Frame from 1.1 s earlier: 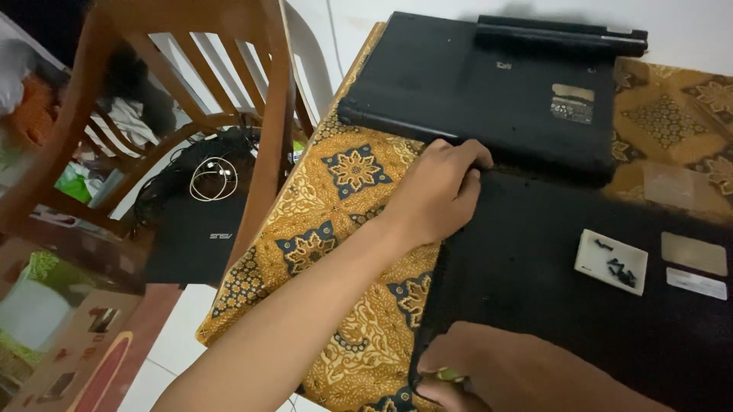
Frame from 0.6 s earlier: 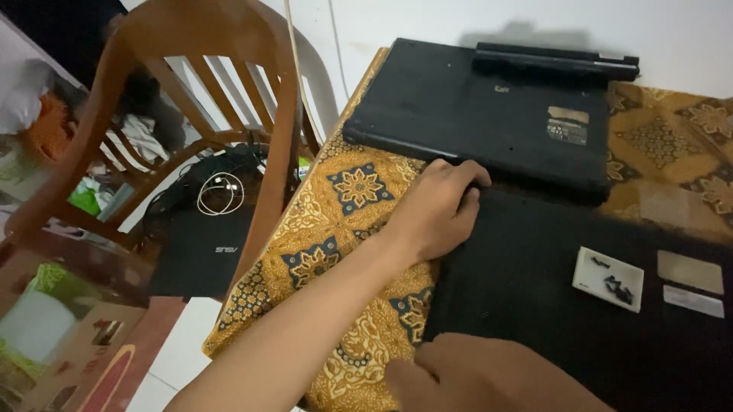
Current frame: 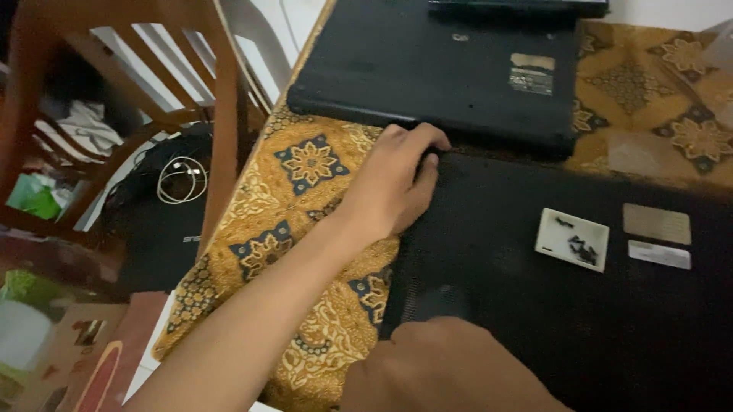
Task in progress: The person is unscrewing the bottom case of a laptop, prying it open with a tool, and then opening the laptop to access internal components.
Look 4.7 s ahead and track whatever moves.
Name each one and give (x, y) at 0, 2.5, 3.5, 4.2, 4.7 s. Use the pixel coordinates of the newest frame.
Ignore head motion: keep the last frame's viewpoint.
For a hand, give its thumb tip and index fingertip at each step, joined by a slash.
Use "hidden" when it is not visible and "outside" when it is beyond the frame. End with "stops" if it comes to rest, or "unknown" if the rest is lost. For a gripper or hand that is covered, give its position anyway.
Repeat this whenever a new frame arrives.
left hand: (434, 156)/(448, 150) (449, 167)/(452, 145) (446, 169)/(452, 146) (449, 169)/(450, 148) (442, 173)/(446, 144)
right hand: outside outside outside (319, 382)/(344, 408) (332, 408)/outside

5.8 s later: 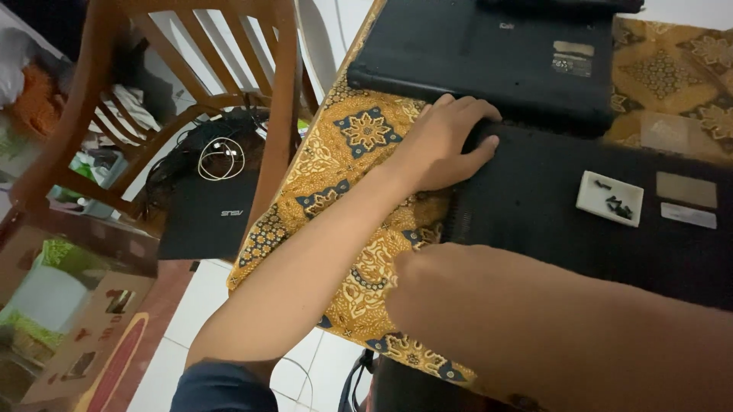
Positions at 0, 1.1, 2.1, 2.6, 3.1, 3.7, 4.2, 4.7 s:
right hand: (449, 323)/(460, 340) (408, 331)/(407, 316) (376, 341)/(429, 347) (370, 331)/(398, 345) (359, 345)/(398, 347) (356, 340)/(375, 354) (409, 326)/(409, 338) (416, 335)/(434, 367)

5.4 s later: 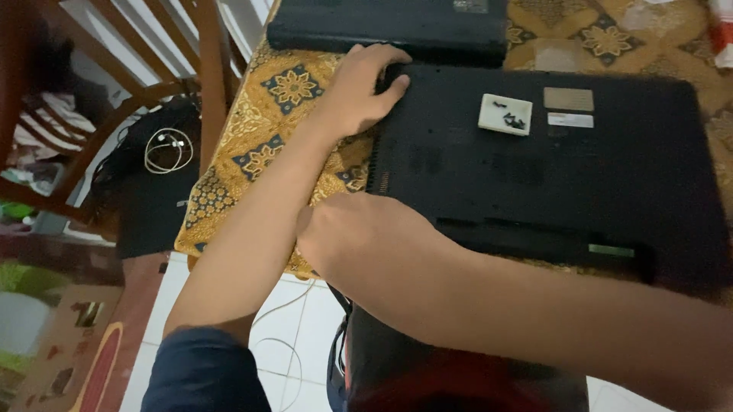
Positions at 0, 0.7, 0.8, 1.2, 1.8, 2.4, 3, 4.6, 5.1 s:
right hand: (345, 242)/(338, 258) (346, 229)/(313, 195) (345, 222)/(321, 196) (349, 231)/(336, 182) (348, 234)/(344, 200) (337, 223)/(308, 196) (346, 242)/(337, 198) (374, 219)/(359, 217) (359, 242)/(356, 199)

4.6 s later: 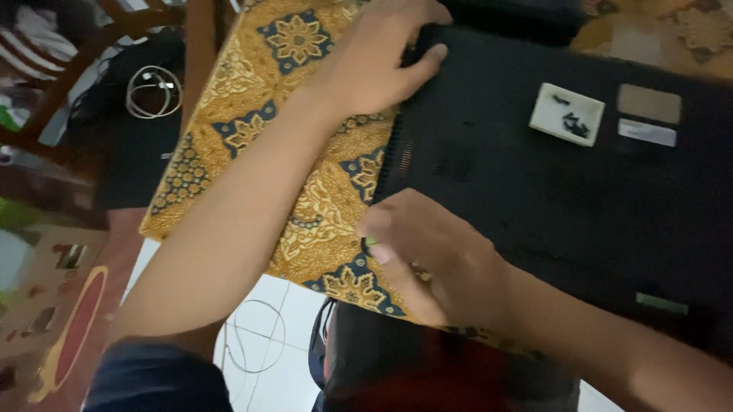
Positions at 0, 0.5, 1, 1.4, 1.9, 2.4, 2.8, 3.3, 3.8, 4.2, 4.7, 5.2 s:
green screwdriver: (370, 243) hidden hidden hidden hidden (383, 230) (378, 235) (370, 241) (372, 239) (371, 246) (371, 250) (374, 236)
right hand: (383, 249)/(363, 238) (360, 262)/(363, 222) (362, 249)/(371, 222) (363, 249)/(375, 223) (370, 246)/(372, 220) (368, 245)/(378, 198) (356, 248)/(363, 214) (380, 257)/(373, 221) (369, 253)/(364, 215) (361, 243)/(360, 227) (350, 248)/(356, 234) (360, 246)/(369, 220)

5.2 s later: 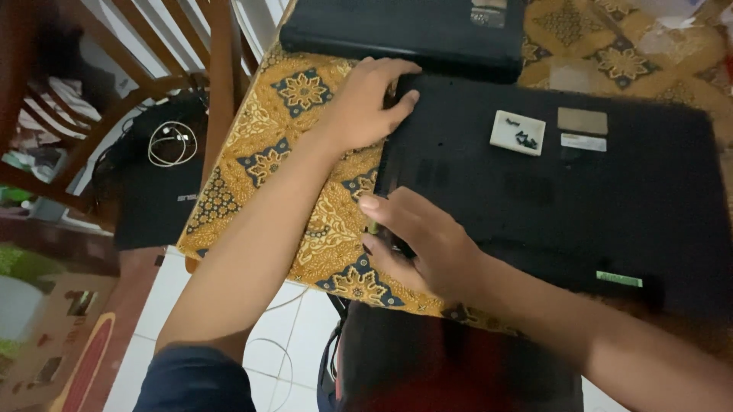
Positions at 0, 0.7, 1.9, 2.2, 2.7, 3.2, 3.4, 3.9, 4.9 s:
green screwdriver: (371, 224) (390, 200) (373, 221) (373, 224) (376, 223) (374, 225) (372, 230) (369, 218) (381, 204)
right hand: (361, 239)/(366, 205) (389, 210)/(402, 170) (361, 241)/(372, 204) (360, 241)/(371, 208) (369, 239)/(376, 205) (370, 241)/(375, 206) (362, 243)/(367, 213) (373, 240)/(367, 200) (381, 225)/(385, 172)

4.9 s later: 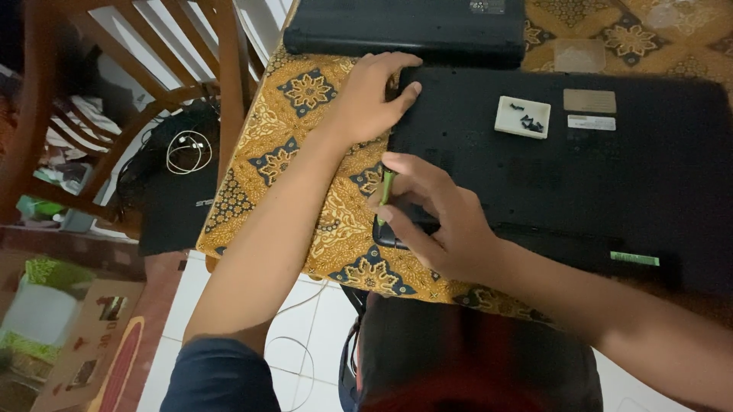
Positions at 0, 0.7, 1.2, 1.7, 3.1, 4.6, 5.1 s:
green screwdriver: (386, 192) outside (585, 6) (591, 3) (554, 29) outside outside
small white tray of screws: (522, 118) (522, 118) (522, 118) (522, 118) (529, 80) (497, 4) (497, 4)
large black laptop with green label: (558, 169) (558, 169) (558, 169) (558, 169) (558, 169) (556, 182) (566, 202)
left hand: (419, 84)/(422, 61) (420, 79)/(424, 57) (516, 99)/(509, 71) (541, 92)/(534, 94) (468, 73)/(463, 80) (459, 68)/(439, 64) (448, 62)/(423, 90)
right hand: (387, 213)/(387, 160) (573, 11)/outside (571, 18)/outside (575, 15)/outside (522, 103)/(528, 62) (695, 101)/(732, 68) (707, 99)/outside

